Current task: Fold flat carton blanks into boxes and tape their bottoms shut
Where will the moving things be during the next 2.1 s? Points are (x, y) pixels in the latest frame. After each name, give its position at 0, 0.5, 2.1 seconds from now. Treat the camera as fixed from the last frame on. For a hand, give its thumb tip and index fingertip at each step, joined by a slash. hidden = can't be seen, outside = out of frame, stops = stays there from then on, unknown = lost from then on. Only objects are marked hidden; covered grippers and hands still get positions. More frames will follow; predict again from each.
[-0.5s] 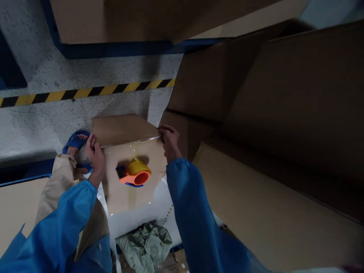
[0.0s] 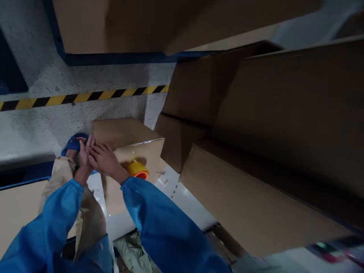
taped cardboard box: (130, 155) (132, 161) (143, 179)
left hand: (85, 140)/(99, 139) (107, 156)/(100, 142) (134, 189)/(143, 185)
right hand: (89, 159)/(87, 153) (174, 160)/(169, 158) unknown

